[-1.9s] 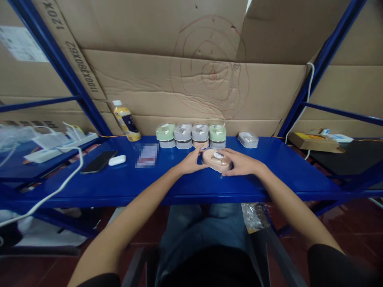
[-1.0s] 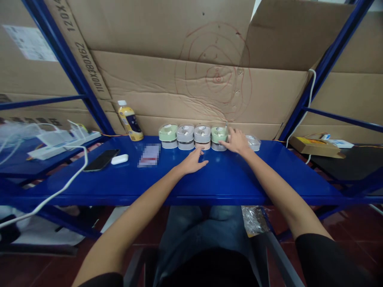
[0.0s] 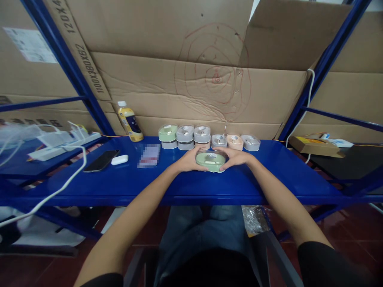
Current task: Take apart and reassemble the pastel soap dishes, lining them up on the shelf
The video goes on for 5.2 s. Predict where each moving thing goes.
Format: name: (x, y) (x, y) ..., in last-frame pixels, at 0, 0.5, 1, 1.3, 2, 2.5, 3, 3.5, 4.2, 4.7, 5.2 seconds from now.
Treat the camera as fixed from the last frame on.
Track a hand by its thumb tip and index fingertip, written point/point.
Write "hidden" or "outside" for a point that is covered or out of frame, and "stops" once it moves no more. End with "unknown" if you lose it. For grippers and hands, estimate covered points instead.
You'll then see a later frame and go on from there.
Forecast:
green soap dish: (211, 160) (210, 161) (210, 158) (204, 139) (211, 160) (211, 159) (233, 163) (250, 135) stops
gray soap dish: (219, 141) (219, 141) (219, 141) (219, 141) (219, 141) (219, 141) (219, 141) (219, 141) (217, 145) (212, 159) (214, 159)
clear soap dish lid: (211, 157) (226, 141) (232, 142) (234, 136) (222, 145) (211, 157) (234, 161) (250, 132) stops
left hand: (208, 171)/(208, 148) (209, 170)/(209, 150) (208, 161)/(208, 160) (198, 145)/(200, 145) (210, 167)/(210, 153) (211, 170)/(207, 145) (210, 166)/(206, 149) (210, 164)/(206, 151) (210, 163)/(206, 151) (209, 172)/(208, 144) (210, 163)/(209, 160)
right hand: (219, 172)/(210, 150) (221, 143)/(220, 137) (231, 133)/(226, 137) (240, 124)/(228, 135) (218, 156)/(214, 141) (208, 170)/(204, 151) (235, 175)/(230, 153) (244, 136)/(256, 131) (212, 160)/(213, 146) (211, 164)/(208, 143) (227, 144)/(227, 136)

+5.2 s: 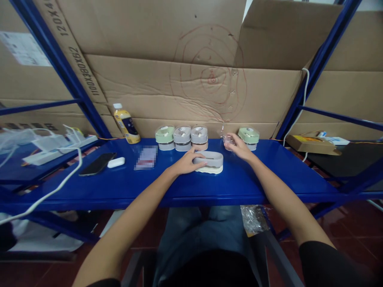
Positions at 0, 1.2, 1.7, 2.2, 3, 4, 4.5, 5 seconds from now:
gray soap dish: (209, 159) (210, 162) (210, 161) (216, 150) (216, 142) stops
gray soap dish: (199, 135) (199, 135) (199, 135) (199, 135) (197, 134) (208, 159) (210, 155) (199, 139)
left hand: (208, 164)/(207, 160) (209, 174)/(206, 146) (207, 171)/(205, 147) (202, 158)/(200, 148) (194, 149)/(193, 145) (209, 172)/(209, 149) (204, 159)/(206, 157) (193, 145)/(194, 144)
right hand: (224, 144)/(224, 136) (212, 172)/(203, 154) (212, 174)/(206, 150) (217, 158)/(219, 145) (190, 140)/(201, 130) (209, 170)/(204, 148) (225, 141)/(224, 136) (226, 139)/(225, 136)

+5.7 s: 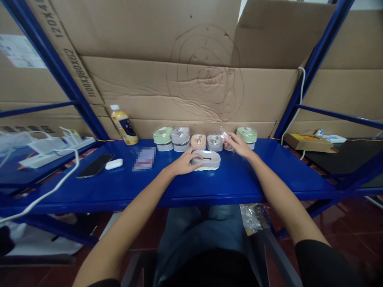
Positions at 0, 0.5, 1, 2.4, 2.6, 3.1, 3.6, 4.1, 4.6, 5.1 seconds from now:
gray soap dish: (206, 159) (208, 161) (210, 160) (226, 132) (226, 132) (226, 135) (230, 135) stops
pink soap dish: (198, 142) (198, 142) (198, 142) (198, 142) (196, 142) (198, 151) (200, 160) (203, 162) (196, 149) (203, 160)
left hand: (203, 164)/(204, 160) (206, 171)/(204, 149) (206, 171)/(205, 146) (198, 153)/(197, 143) (201, 154)/(202, 141) (204, 162)/(200, 151) (202, 171)/(201, 149) (205, 170)/(207, 162) (195, 157)/(197, 152) (206, 170)/(196, 144)
right hand: (224, 138)/(222, 136) (212, 164)/(208, 147) (208, 168)/(205, 150) (222, 138)/(230, 127) (219, 136)/(231, 129) (216, 140)/(219, 134) (201, 171)/(201, 149) (222, 138)/(222, 133) (225, 135)/(225, 131) (208, 166)/(205, 148)

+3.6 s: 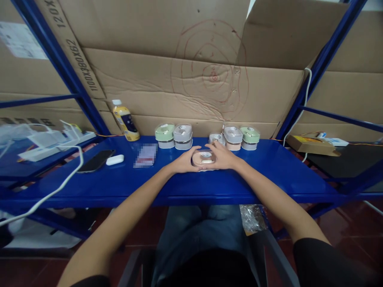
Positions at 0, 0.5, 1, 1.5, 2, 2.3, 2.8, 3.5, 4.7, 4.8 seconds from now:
pink soap dish: (205, 159) (208, 160) (200, 147) (207, 158) (209, 159) (208, 159) (209, 160) (208, 161) (203, 143) (204, 142)
left hand: (203, 170)/(202, 147) (206, 169)/(209, 161) (197, 156)/(198, 151) (208, 169)/(198, 143) (210, 172)/(200, 142) (210, 172)/(200, 142) (209, 172)/(200, 142) (207, 174)/(201, 146) (197, 148)/(202, 144) (198, 146)/(200, 141)
right hand: (202, 170)/(203, 147) (225, 137)/(225, 133) (228, 134)/(227, 131) (209, 165)/(207, 147) (207, 169)/(201, 151) (207, 170)/(201, 152) (208, 171)/(201, 151) (207, 172)/(201, 151) (215, 149)/(215, 143) (215, 149)/(215, 143)

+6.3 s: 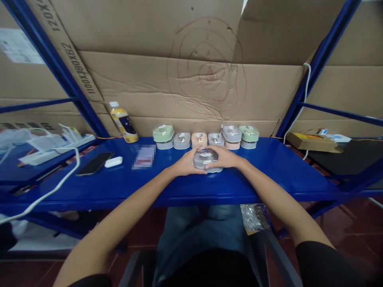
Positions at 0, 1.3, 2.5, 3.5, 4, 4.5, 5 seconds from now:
gray soap dish: (206, 159) (206, 161) (208, 160) (217, 133) stops
gray soap dish: (182, 140) (182, 140) (182, 140) (182, 140) (184, 144) (204, 162) (207, 161)
left hand: (207, 174)/(206, 145) (207, 172)/(204, 146) (204, 171)/(206, 149) (222, 135)/(210, 127) (191, 153)/(185, 145) (208, 174)/(208, 149) (206, 167)/(208, 162)
right hand: (206, 170)/(203, 150) (213, 161)/(210, 144) (211, 163)/(208, 144) (250, 120)/(241, 127) (242, 123)/(237, 132) (206, 176)/(199, 151) (224, 138)/(222, 139)

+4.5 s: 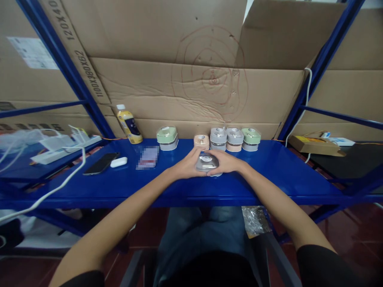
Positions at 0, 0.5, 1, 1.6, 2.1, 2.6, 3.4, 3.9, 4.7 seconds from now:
gray soap dish: (207, 162) (210, 162) (195, 144) (208, 161) (208, 162) (208, 163) (193, 165) (187, 144) (187, 143)
green soap dish: (167, 135) (167, 135) (167, 135) (167, 135) (167, 135) (167, 135) (167, 135) (167, 135) (180, 127)
left hand: (209, 175)/(210, 151) (208, 169)/(210, 164) (191, 148)/(192, 149) (210, 170)/(201, 145) (208, 175)/(208, 151) (208, 176)/(207, 153) (193, 177)/(191, 160) (190, 151)/(186, 145) (186, 137)/(172, 122)
right hand: (207, 177)/(201, 153) (226, 140)/(224, 142) (230, 135)/(227, 140) (214, 167)/(207, 148) (210, 171)/(202, 152) (210, 171)/(202, 153) (208, 166)/(205, 150) (209, 161)/(208, 154) (210, 154)/(210, 143)

